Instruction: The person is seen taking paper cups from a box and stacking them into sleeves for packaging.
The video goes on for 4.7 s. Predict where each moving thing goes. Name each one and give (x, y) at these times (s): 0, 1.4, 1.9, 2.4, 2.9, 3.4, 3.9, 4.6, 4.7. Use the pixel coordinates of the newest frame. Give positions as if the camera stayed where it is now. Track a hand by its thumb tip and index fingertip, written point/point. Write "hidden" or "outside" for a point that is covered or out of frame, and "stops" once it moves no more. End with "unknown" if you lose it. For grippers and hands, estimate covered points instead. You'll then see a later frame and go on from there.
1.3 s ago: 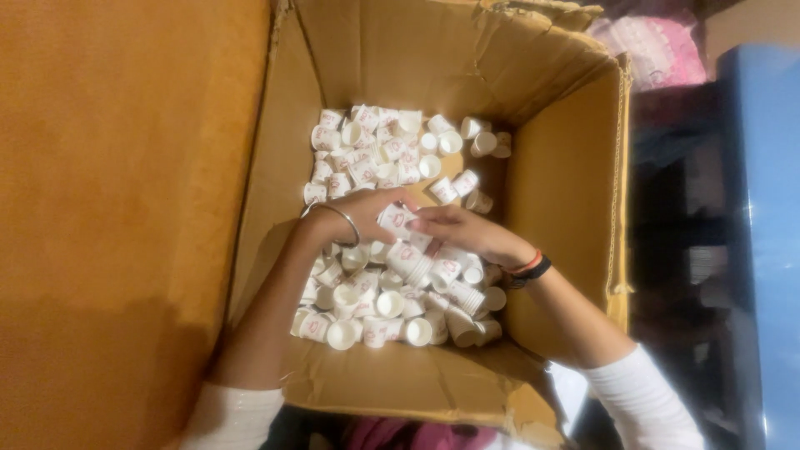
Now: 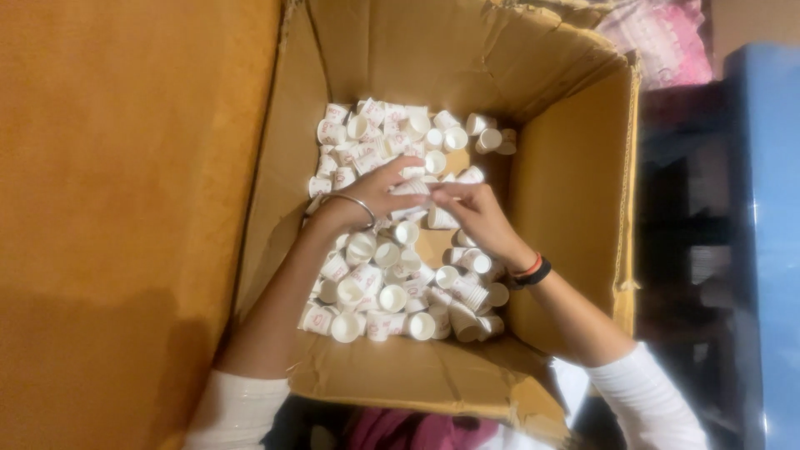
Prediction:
tall stack of paper cups: (405, 195) (434, 218) (412, 176) (406, 176) (403, 168) stops
short stack of paper cups: (469, 294) (469, 294) (469, 294) (469, 294) (471, 283) (437, 240) (432, 241) stops
left hand: (424, 203)/(423, 166) (417, 247)/(438, 197) (432, 187)/(428, 156) (424, 192)/(419, 130) (420, 180)/(414, 128) stops
right hand: (435, 200)/(427, 201) (459, 219)/(444, 199) (463, 206)/(475, 205) (467, 226)/(468, 227) (471, 283)/(471, 279) (458, 238)/(462, 242) (473, 252)/(439, 240) (455, 244)/(441, 238) (453, 245)/(436, 239)

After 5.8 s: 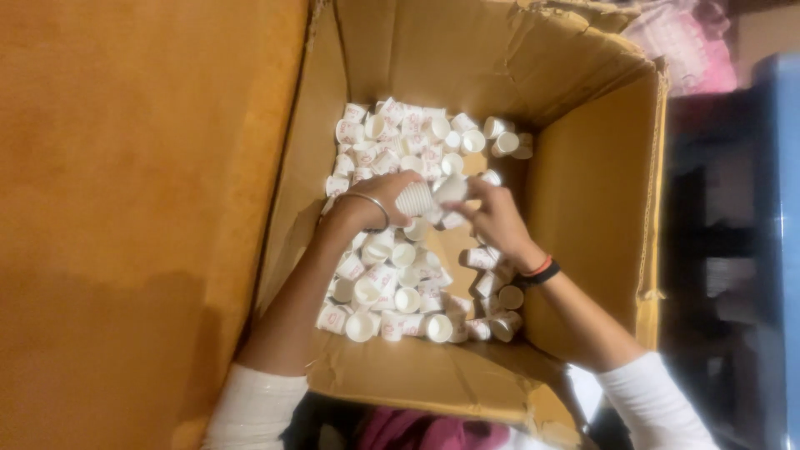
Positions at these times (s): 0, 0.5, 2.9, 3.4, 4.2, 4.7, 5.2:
tall stack of paper cups: (412, 201) (412, 222) (378, 229) (368, 233) (415, 345) (401, 350) (402, 350)
clear plastic sleeve: hidden hidden hidden hidden (573, 300) (515, 247) (493, 242)
left hand: (408, 225)/(419, 180) (416, 253)/(435, 176) (393, 252)/(404, 183) (382, 257)/(398, 189) (431, 382)/(417, 229) (414, 374)/(392, 244) (413, 374)/(417, 251)

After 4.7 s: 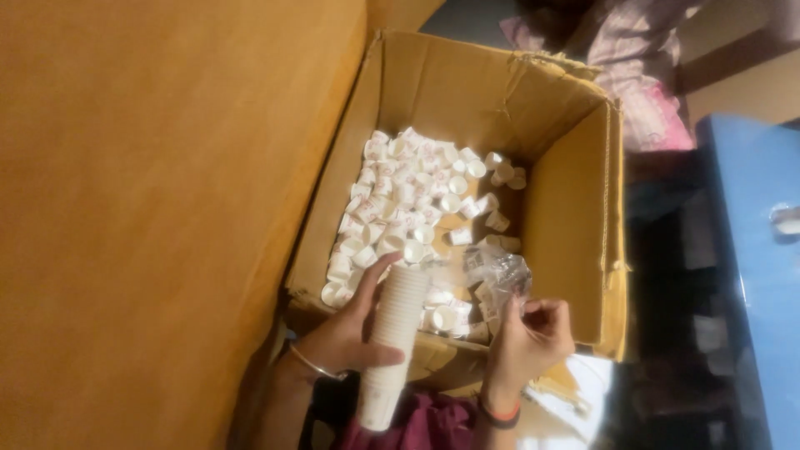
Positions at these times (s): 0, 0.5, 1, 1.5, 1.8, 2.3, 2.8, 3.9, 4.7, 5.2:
tall stack of paper cups: (392, 344) (392, 346) (395, 338) (395, 332) (390, 333) (401, 334) (400, 331) (405, 333) (400, 338) (399, 337)
clear plastic sleeve: (498, 278) (479, 271) (429, 265) (438, 300) hidden hidden hidden hidden hidden hidden
left hand: (402, 362)/(396, 256) (400, 366)/(416, 267) (406, 364)/(420, 263) (406, 356)/(422, 257) (396, 348)/(425, 261) (406, 349)/(422, 281) (401, 342)/(422, 277) (411, 345)/(423, 283) (406, 348)/(415, 286) (404, 347)/(417, 289)
right hand: (516, 298)/(526, 303) (497, 268)/(498, 264) (450, 288)/(446, 263) (448, 289)/(444, 267) (448, 292)/(443, 277) (451, 293)/(443, 281) (456, 296)/(455, 285) (443, 302)/(446, 292) (436, 309)/(436, 305) (434, 310)/(435, 303)

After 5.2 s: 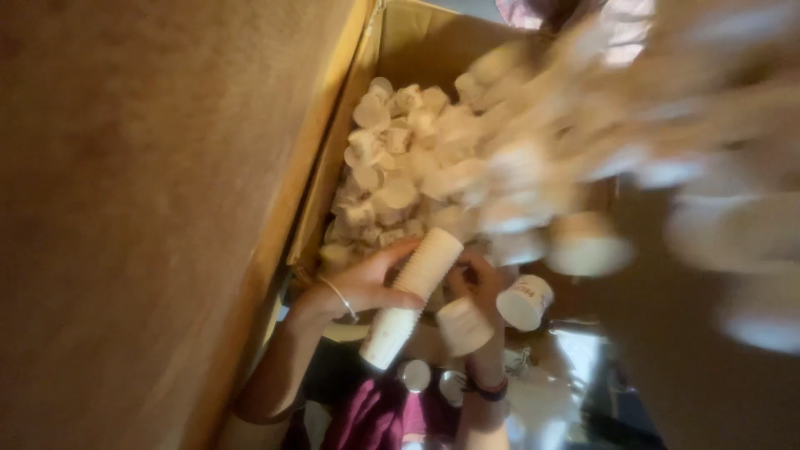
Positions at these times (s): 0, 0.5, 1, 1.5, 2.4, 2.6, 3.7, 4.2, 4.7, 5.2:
tall stack of paper cups: (410, 296) (411, 296) (416, 297) (415, 301) (409, 298) (411, 299) (421, 282) (483, 252) (613, 216) (640, 222)
clear plastic sleeve: hidden hidden hidden hidden hidden hidden hidden hidden (456, 213) (486, 228)
left hand: (419, 308)/(429, 245) (419, 306)/(424, 241) (425, 308)/(439, 242) (424, 310)/(438, 246) (418, 314)/(432, 246) (417, 312)/(435, 248) (431, 292)/(440, 239) (492, 281)/(488, 211) (496, 167)/(487, 162) (506, 216)/(516, 202)
right hand: (450, 269)/(450, 262) (451, 268)/(448, 262) (457, 272)/(453, 265) (456, 277)/(458, 266) (451, 277)/(455, 269) (452, 278)/(456, 270) (487, 266)/(504, 243) (442, 293)/(557, 203) (537, 264)/(683, 186) (575, 231)/(724, 255)

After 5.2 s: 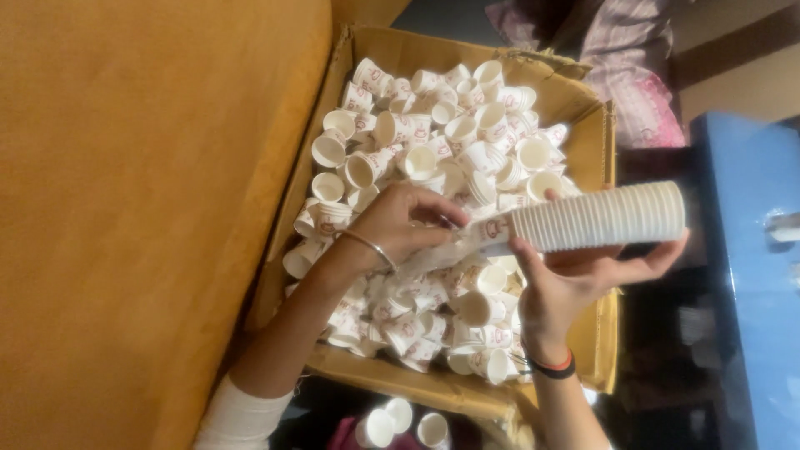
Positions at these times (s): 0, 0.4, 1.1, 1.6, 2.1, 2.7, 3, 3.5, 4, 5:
tall stack of paper cups: (582, 221) (691, 294) (486, 221) (438, 190) (470, 249) (464, 260) (462, 267) (470, 312) (461, 350) outside
clear plastic sleeve: (438, 254) (480, 235) (385, 185) (432, 184) (479, 249) (464, 260) (462, 267) (470, 312) (461, 350) outside
left hand: (454, 239)/(464, 222) (466, 254)/(474, 214) (462, 239)/(492, 180) (467, 259)/(520, 224) (479, 269)/(489, 195) (492, 294)/(497, 220) (479, 295)/(502, 222) (475, 246)/(462, 229) (462, 245)/(456, 257) (419, 217)/(424, 207)
right hand: (517, 243)/(680, 239) (605, 292)/(729, 258) (504, 257)/(536, 237) (472, 236)/(459, 229) (522, 261)/(507, 238) (492, 276)/(504, 229) (474, 286)/(503, 231) (469, 307)/(505, 264) (450, 328)/(459, 313) outside

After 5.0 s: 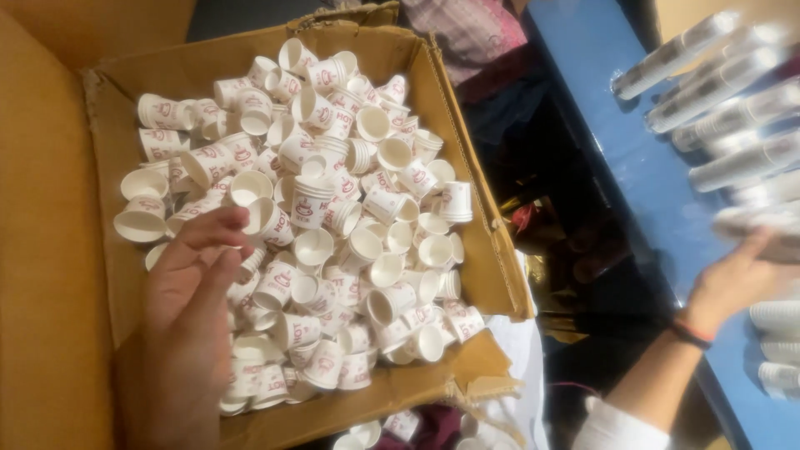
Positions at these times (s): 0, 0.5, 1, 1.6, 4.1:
tall stack of paper cups: (765, 233) (749, 199) hidden hidden hidden
clear plastic sleeve: (765, 233) (749, 199) hidden hidden hidden
white printed paper cup: (350, 444) (350, 444) (350, 444) outside hidden
white printed paper cup: hidden outside outside outside (410, 373)
left hand: (233, 257)/(235, 242) (232, 249)/(220, 231) (189, 366)/(196, 357) outside/(372, 441) unknown
right hand: (734, 235)/(791, 236) (713, 212)/(769, 209) (569, 401)/(561, 391) outside/(481, 435) (439, 421)/(428, 408)

